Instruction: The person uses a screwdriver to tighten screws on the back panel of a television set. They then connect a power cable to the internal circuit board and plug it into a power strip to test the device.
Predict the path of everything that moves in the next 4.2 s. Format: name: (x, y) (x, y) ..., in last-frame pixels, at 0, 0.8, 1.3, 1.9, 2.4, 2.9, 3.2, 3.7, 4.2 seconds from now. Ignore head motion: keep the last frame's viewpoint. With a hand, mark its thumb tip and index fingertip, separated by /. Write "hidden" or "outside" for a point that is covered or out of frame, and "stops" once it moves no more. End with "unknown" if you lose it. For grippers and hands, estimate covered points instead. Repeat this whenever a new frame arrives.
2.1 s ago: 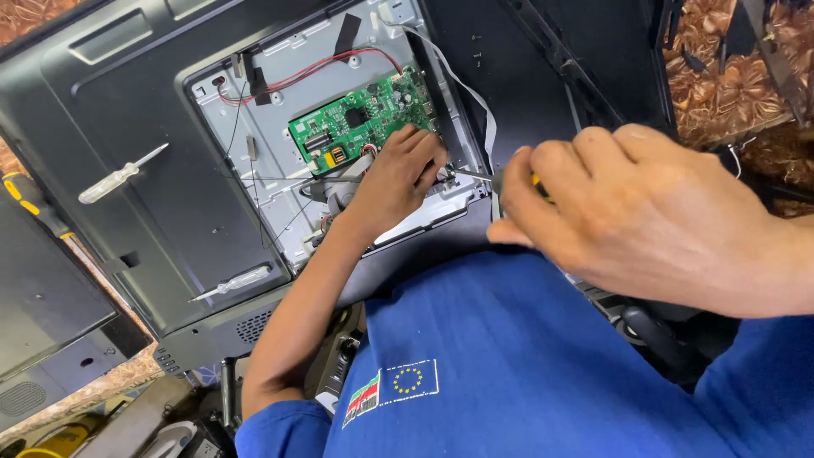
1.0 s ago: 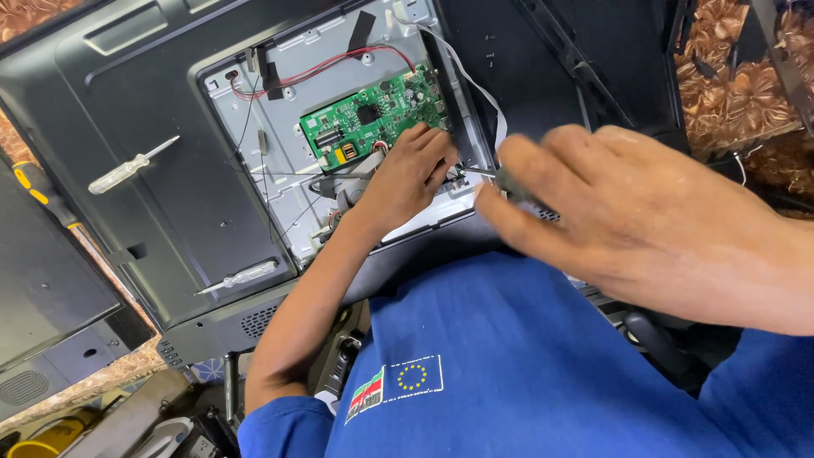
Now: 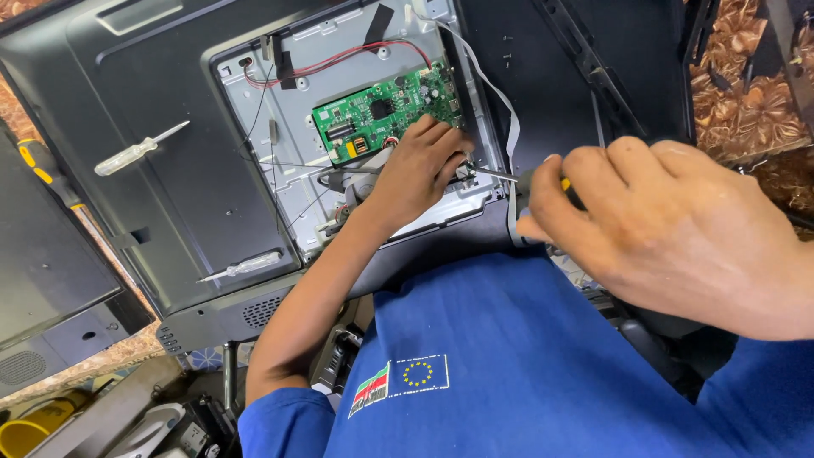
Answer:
black and yellow screwdriver: (534, 183) (529, 184) (624, 166) (630, 106) (585, 103) stops
dark port bracket strip with round holes: (455, 181) (455, 182) (425, 200) (397, 208) (398, 209) (399, 208) (401, 208) (407, 201) (410, 202)
left hand: (467, 152)/(467, 155) (466, 154)/(463, 162) (409, 165)/(415, 157) (325, 240)/(318, 227) (325, 232)/(326, 229) (327, 233)/(328, 229) (328, 232)/(329, 228) (324, 227)/(329, 222) (321, 226)/(332, 218)
right hand: (519, 224)/(570, 173) (587, 212)/(492, 196) (618, 220)/(624, 176) (613, 150)/(627, 156) (551, 158)/(561, 153) (546, 155)/(556, 144) (549, 148)/(556, 139) (496, 165)/(494, 162) (488, 176)/(480, 177)

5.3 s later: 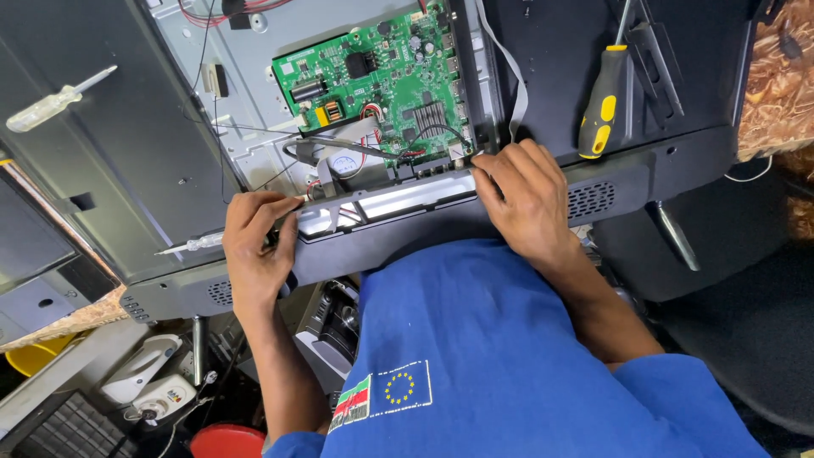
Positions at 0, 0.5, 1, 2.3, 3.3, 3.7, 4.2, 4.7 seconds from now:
black and yellow screwdriver: (613, 66) (613, 66) (613, 66) (693, 66) outside (775, 172) (666, 203) (660, 207)
dark port bracket strip with round holes: (388, 186) (386, 185) (386, 183) (324, 203) stops
left hand: (292, 206)/(300, 198) (290, 207)/(297, 197) (289, 205)/(296, 193) (421, 184)/(405, 172) (527, 29)/(549, 15) (501, 53)/(518, 54) (434, 150)/(440, 172) (425, 173)/(429, 191)
right hand: (475, 163)/(474, 163) (474, 160)/(476, 162) (477, 165)/(473, 166) (669, 128)/(709, 91) outside outside (806, 237)/outside (798, 248)/(813, 212)

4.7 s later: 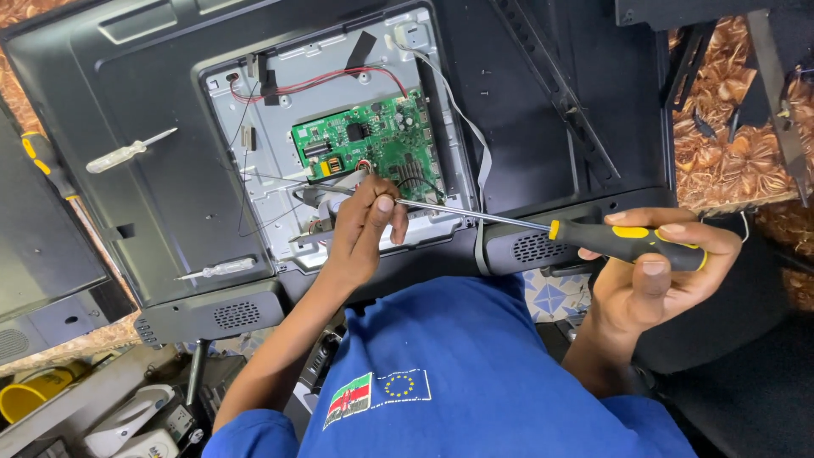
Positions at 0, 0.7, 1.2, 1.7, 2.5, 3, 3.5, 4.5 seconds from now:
black and yellow screwdriver: (572, 233) (552, 239) (562, 235) (519, 259) (483, 240) (476, 242) (444, 256) (441, 259)
left hand: (388, 199)/(394, 217) (368, 208)/(380, 223) (379, 228)/(396, 201) (408, 219)/(402, 209) (405, 219)/(401, 213) (408, 218)/(404, 214) (406, 217)/(399, 214) (401, 220)/(396, 218)
right hand: (654, 254)/(675, 232) (632, 257)/(655, 231) (646, 250)/(679, 221) (563, 276)/(613, 250) (499, 257)/(525, 230) (479, 267)/(498, 223) (505, 294)/(426, 266) (529, 293)/(427, 278)

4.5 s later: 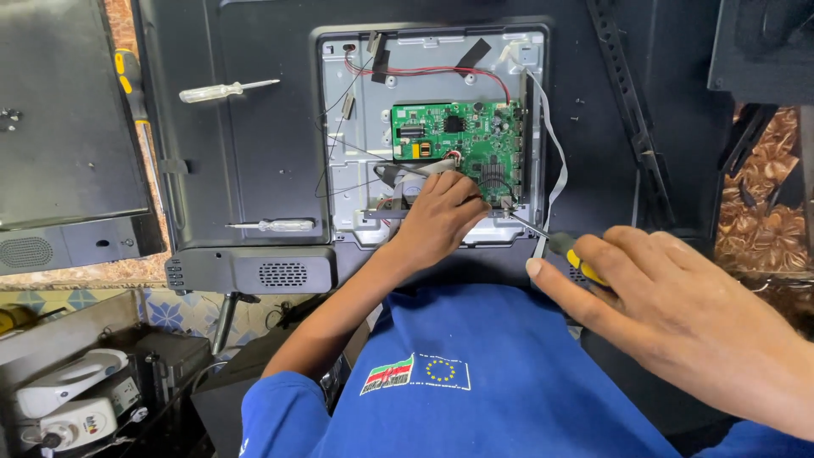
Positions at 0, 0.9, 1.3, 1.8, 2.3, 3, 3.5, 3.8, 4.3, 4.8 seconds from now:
black and yellow screwdriver: (560, 243) (602, 245) (595, 243) (590, 242) (591, 240) (595, 235) (585, 238) (589, 231) (584, 234) (580, 232)
right hand: (636, 290)/(546, 257) (603, 259)/(589, 228) (568, 275)/(577, 229) (598, 301)/(545, 267) (602, 269)/(570, 238) (617, 265)/(590, 234) (586, 265)/(590, 226) (610, 249)/(596, 224) (563, 263)/(606, 223) (571, 256)/(601, 218)

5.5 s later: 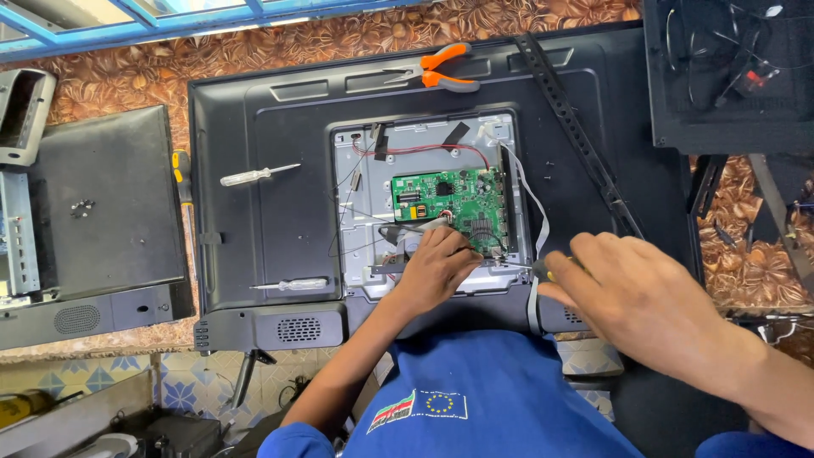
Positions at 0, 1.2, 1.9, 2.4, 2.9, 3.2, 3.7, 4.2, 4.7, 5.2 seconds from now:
black and yellow screwdriver: (541, 268) (631, 246) (594, 225) (587, 220) stops
dark port bracket strip with round holes: (394, 268) (453, 263) stops
left hand: (479, 264)/(478, 260) (495, 186)/(509, 181) (483, 175)/(500, 169) (482, 183)/(500, 174) (483, 183)/(499, 175) (483, 183)/(499, 175) (483, 183)/(499, 174) (475, 183)/(508, 155) (474, 181)/(512, 150) (477, 186)/(509, 175)
right hand: (541, 289)/(562, 270) (649, 263)/(673, 262) (595, 254)/(616, 244) (547, 243)/(551, 222) (515, 243)/(513, 221) (510, 244)/(507, 223) (508, 245)/(505, 225) (517, 239)/(513, 224) (522, 238)/(515, 223) (545, 235)/(530, 223)

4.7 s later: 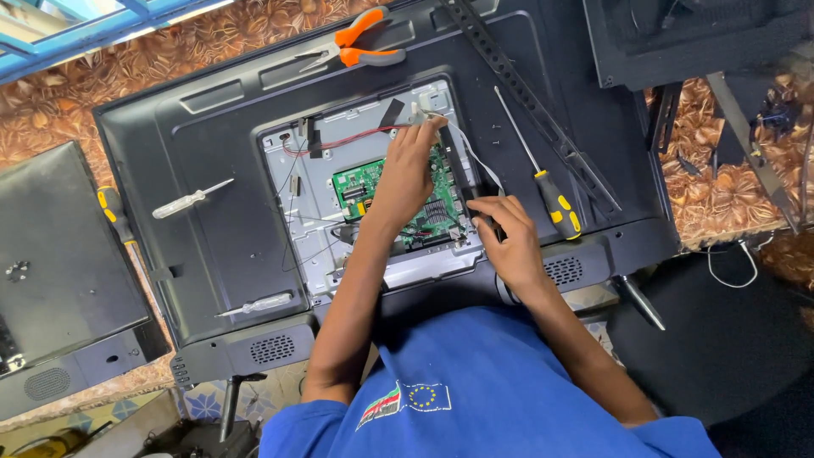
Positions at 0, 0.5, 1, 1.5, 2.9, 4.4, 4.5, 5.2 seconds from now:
left hand: (418, 165)/(449, 125) (424, 168)/(453, 150) (463, 196)/(470, 205) (467, 192)/(470, 207) (442, 153)/(459, 127) (421, 122)/(440, 125) (429, 117)/(439, 125) (402, 159)/(441, 123)
right hand: (478, 216)/(468, 203) (500, 210)/(483, 200) (500, 208)/(484, 201) (488, 217)/(477, 208) (483, 228)/(470, 218) (483, 230)/(472, 215) (483, 230)/(471, 215) (537, 215)/(554, 183)

